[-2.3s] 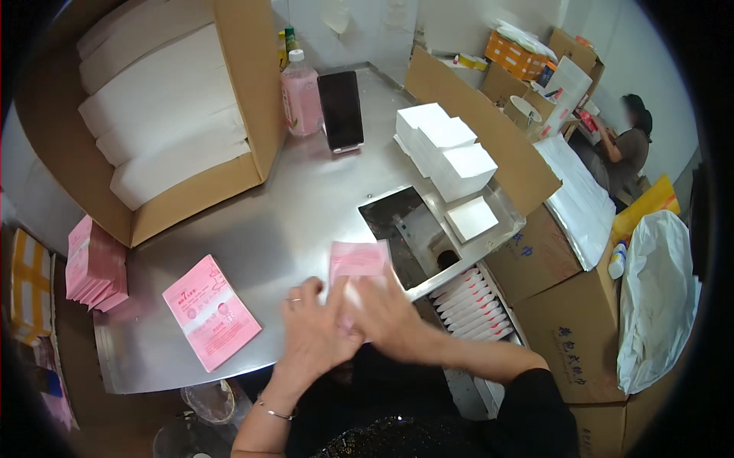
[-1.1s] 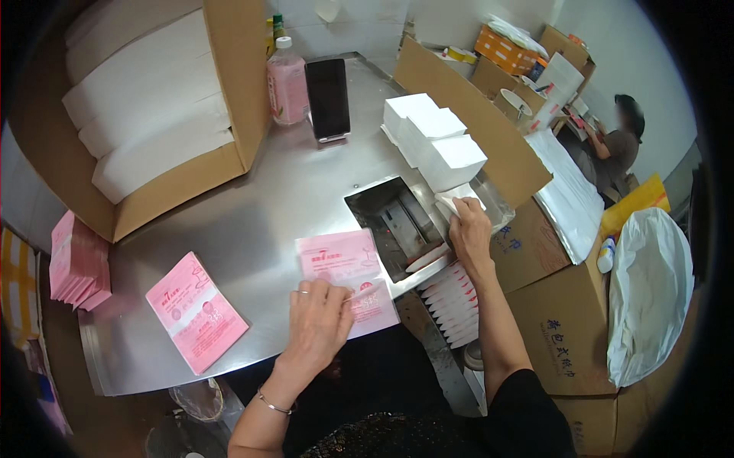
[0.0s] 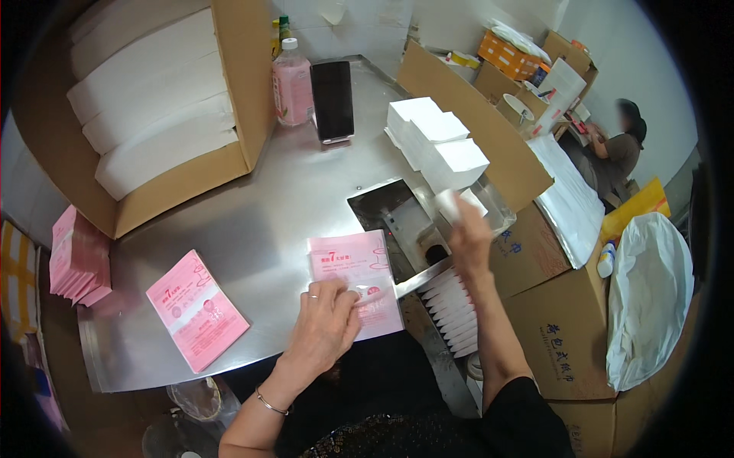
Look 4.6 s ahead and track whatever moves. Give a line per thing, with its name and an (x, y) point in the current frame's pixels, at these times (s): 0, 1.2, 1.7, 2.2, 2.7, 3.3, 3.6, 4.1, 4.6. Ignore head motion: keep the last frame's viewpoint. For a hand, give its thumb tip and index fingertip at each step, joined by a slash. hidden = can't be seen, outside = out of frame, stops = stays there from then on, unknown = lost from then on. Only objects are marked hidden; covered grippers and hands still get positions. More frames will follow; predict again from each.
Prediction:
pink plastic pouch: (354, 286) (338, 268) (333, 270) (329, 273) (344, 274) (418, 235) (418, 235) hidden hidden
pink plastic pouch: (197, 309) (197, 309) (197, 309) (197, 309) (197, 309) (198, 306) (197, 305) (312, 282) (336, 269)
stack of white folded tissues: (455, 166) (455, 166) (455, 166) (455, 166) (455, 166) (457, 163) (453, 184) stops
white folded tissue: hidden hidden hidden hidden hidden hidden hidden (464, 177) (331, 257)
left hand: (349, 316)/(349, 297) (342, 297)/(328, 277) (339, 297)/(323, 276) (346, 296)/(322, 283) (349, 312)/(336, 262) (203, 342)/(198, 327) (196, 329)/(195, 319) (323, 306)/(317, 293) (343, 308)/(331, 264)
right hand: (443, 229)/(442, 206) (462, 161)/(462, 150) (446, 166)/(455, 165) (452, 166)/(453, 164) (342, 289)/(339, 276) (445, 178)/(454, 163) (445, 198)/(457, 178) (456, 190)/(457, 182) (334, 300)/(330, 286)

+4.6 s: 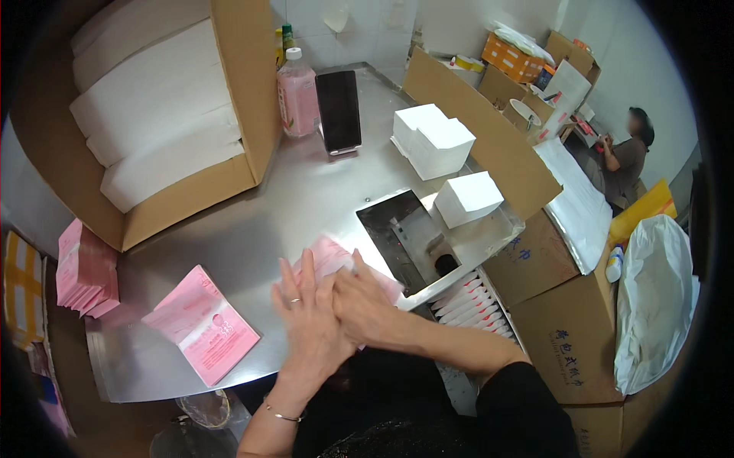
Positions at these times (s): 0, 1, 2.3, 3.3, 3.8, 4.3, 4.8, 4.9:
pink plastic pouch: (344, 281) (347, 294) (338, 294) (427, 246) hidden hidden hidden hidden
pink plastic pouch: (204, 325) (204, 325) (204, 325) (225, 292) (327, 284) (342, 290) (350, 296) (352, 287)
white folded tissue: hidden (473, 184) (346, 321) hidden hidden hidden hidden hidden
white folded tissue: hidden hidden hidden (472, 183) (340, 300) hidden hidden hidden
white folded tissue: hidden hidden hidden hidden hidden (472, 186) (363, 285) (345, 294)
left hand: (351, 320)/(339, 277) (349, 326)/(337, 301) (340, 332)/(327, 293) (229, 318)/(225, 308) (344, 331)/(326, 285) (362, 313)/(339, 281) (340, 323)/(332, 292) (341, 321)/(333, 276)
right hand: (343, 312)/(339, 299) (471, 204)/(466, 181) (375, 328)/(357, 310) (464, 194)/(465, 191) (348, 318)/(337, 300) (459, 200)/(465, 194) (391, 301)/(379, 280) (348, 316)/(336, 289)

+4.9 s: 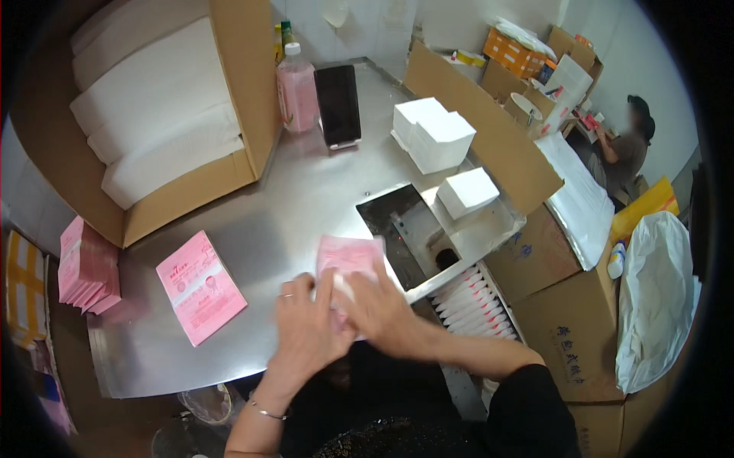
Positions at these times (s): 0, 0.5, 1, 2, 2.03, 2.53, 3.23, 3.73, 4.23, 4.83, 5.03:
pink plastic pouch: (351, 282) (404, 246) (404, 246) hidden hidden hidden hidden hidden hidden hidden hidden
pink plastic pouch: (201, 286) (197, 283) (329, 285) (330, 272) (332, 276) (350, 258) (425, 240) hidden hidden hidden hidden
pink plastic pouch: hidden hidden (204, 291) (204, 291) (204, 291) (204, 291) (200, 288) (347, 279) (332, 286) (349, 279) (367, 242)
white folded tissue: hidden hidden hidden hidden hidden hidden (465, 185) (342, 282) hidden hidden hidden
white folded tissue: hidden hidden hidden hidden hidden hidden hidden hidden (465, 194) (352, 285) hidden
left hand: (341, 316)/(331, 270) (186, 314)/(185, 297) (325, 327)/(336, 302) (343, 297)/(316, 269) (346, 301)/(320, 272) (349, 320)/(345, 272) (219, 321)/(216, 307) (351, 319)/(331, 273) (351, 300)/(327, 273) (352, 317)/(341, 268) (334, 321)/(335, 281)
right hand: (348, 311)/(336, 284) (422, 220)/(425, 222) (471, 202)/(469, 182) (462, 202)/(463, 198) (463, 201)/(464, 196) (353, 264)/(346, 245) (457, 199)/(460, 199) (353, 305)/(348, 288) (453, 208)/(458, 202) (352, 312)/(337, 295) (370, 244)/(370, 239)

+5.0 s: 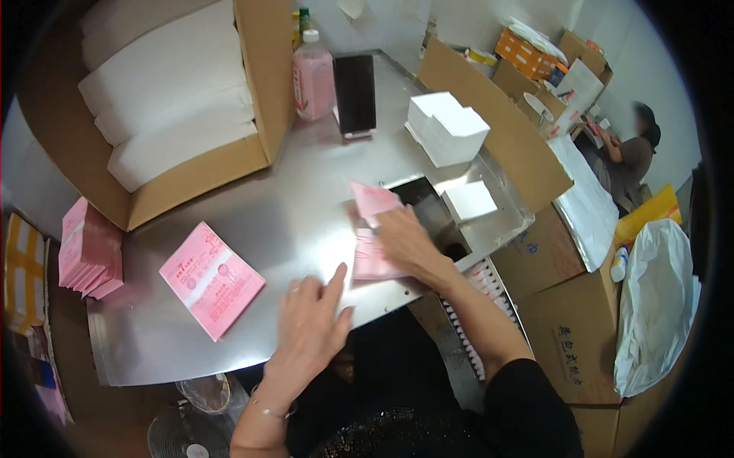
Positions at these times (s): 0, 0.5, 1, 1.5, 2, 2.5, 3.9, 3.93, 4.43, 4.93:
pink plastic pouch: (376, 232) (431, 235) hidden hidden hidden hidden hidden hidden hidden hidden
pink plastic pouch: (211, 279) (215, 277) (365, 267) (343, 267) (369, 271) (370, 238) hidden hidden hidden hidden
pink plastic pouch: hidden hidden (214, 284) (214, 284) (214, 284) (214, 284) (224, 269) (223, 269) (223, 266) (323, 274)
double stack of white folded tissues: (447, 129) (447, 129) (447, 129) (447, 129) (447, 129) (447, 129) (454, 143) (456, 149) (468, 168) (466, 168)
white folded tissue: hidden (470, 195) (363, 300) hidden hidden hidden hidden hidden hidden hidden
left hand: (343, 311)/(346, 270) (211, 304)/(209, 287) (364, 314)/(358, 275) (352, 294)/(338, 263) (364, 299)/(352, 275) (342, 308)/(343, 264) (231, 301)/(229, 293) (231, 303)/(229, 294) (228, 296)/(226, 289) (324, 299)/(324, 288)
right hand: (380, 235)/(379, 230) (457, 205)/(464, 203) (386, 295)/(372, 278) (455, 209)/(460, 209) (469, 212)/(466, 193) (371, 237)/(369, 228) (429, 112)/(439, 125) (431, 119)/(442, 133) (498, 153)/(503, 148) (473, 183)/(475, 175)

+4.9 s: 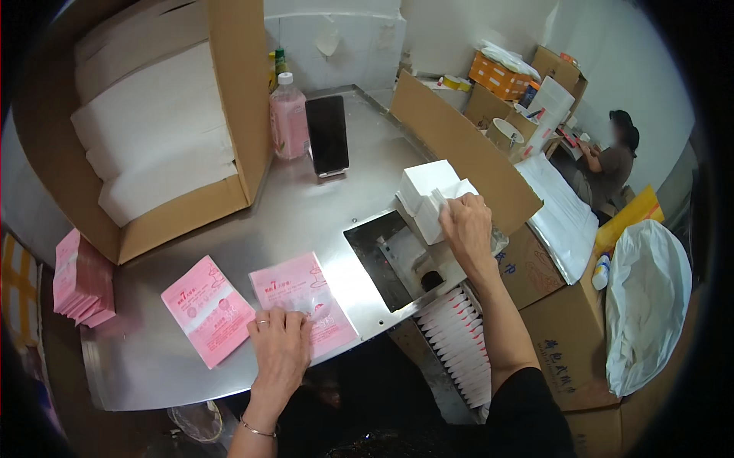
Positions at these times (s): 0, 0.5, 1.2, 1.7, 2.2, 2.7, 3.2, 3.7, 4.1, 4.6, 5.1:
pink plastic pouch: (303, 307) (333, 300) (331, 309) (333, 304) (390, 280) (390, 280) hidden hidden hidden hidden hidden
pink plastic pouch: (208, 310) (208, 310) (208, 310) (208, 310) (209, 307) (349, 305) (323, 296) (327, 299) (333, 298) (348, 313) (377, 257)
white folded tissue: hidden hidden hidden hidden (454, 201) (458, 200) (328, 286) hidden hidden hidden hidden
white folded tissue: hidden hidden hidden hidden hidden hidden hidden (458, 201) (337, 323) (343, 285) hidden
left hand: (307, 330)/(306, 319) (350, 338)/(330, 294) (352, 325)/(322, 305) (343, 338)/(342, 288) (220, 336)/(212, 319) (344, 337)/(349, 320) (343, 330)/(326, 294) (341, 323)/(323, 298) (336, 336)/(324, 287) (341, 338)/(330, 307) (320, 352)/(323, 328)
right hand: (445, 213)/(448, 205) (341, 317)/(335, 299) (453, 213)/(452, 202) (342, 302)/(337, 286) (430, 220)/(434, 212) (446, 221)/(444, 206) (361, 311)/(349, 299) (453, 214)/(452, 205) (346, 338)/(328, 320) (363, 318)/(343, 299) (379, 264)/(377, 262)

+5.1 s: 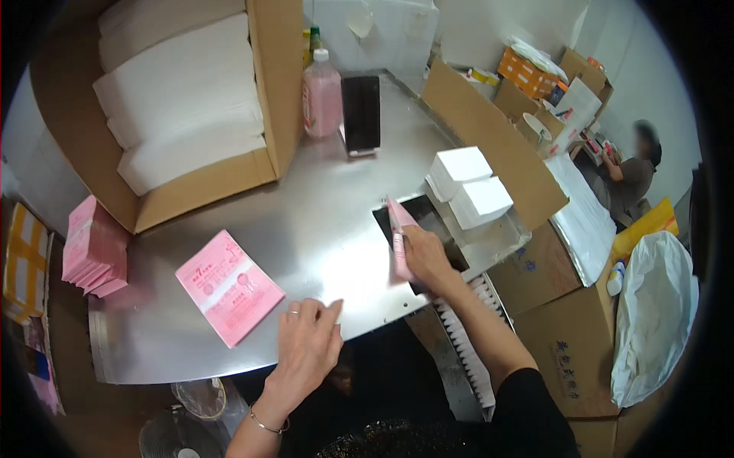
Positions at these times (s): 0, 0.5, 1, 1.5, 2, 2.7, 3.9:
pink plastic pouch: (400, 239) (438, 247) hidden hidden hidden hidden hidden
pink plastic pouch: (229, 287) (233, 289) (356, 285) (360, 278) (371, 291) (424, 250) hidden
pink plastic pouch: hidden hidden (234, 290) (234, 290) (234, 290) (234, 290) (360, 279)
white folded tissue: hidden (490, 192) (364, 313) hidden hidden hidden hidden
white folded tissue: hidden hidden hidden (487, 193) (415, 237) hidden hidden
left hand: (337, 332)/(343, 307) (223, 318)/(222, 304) (368, 330)/(349, 286) (368, 311)/(353, 280) (364, 318)/(358, 285) (243, 324)/(241, 312) (363, 311)/(353, 278)
right hand: (403, 247)/(400, 244) (474, 203)/(477, 197) (371, 327)/(360, 311) (472, 208)/(477, 201) (427, 273)/(420, 250) (441, 242)/(442, 237) (463, 221)/(467, 208)

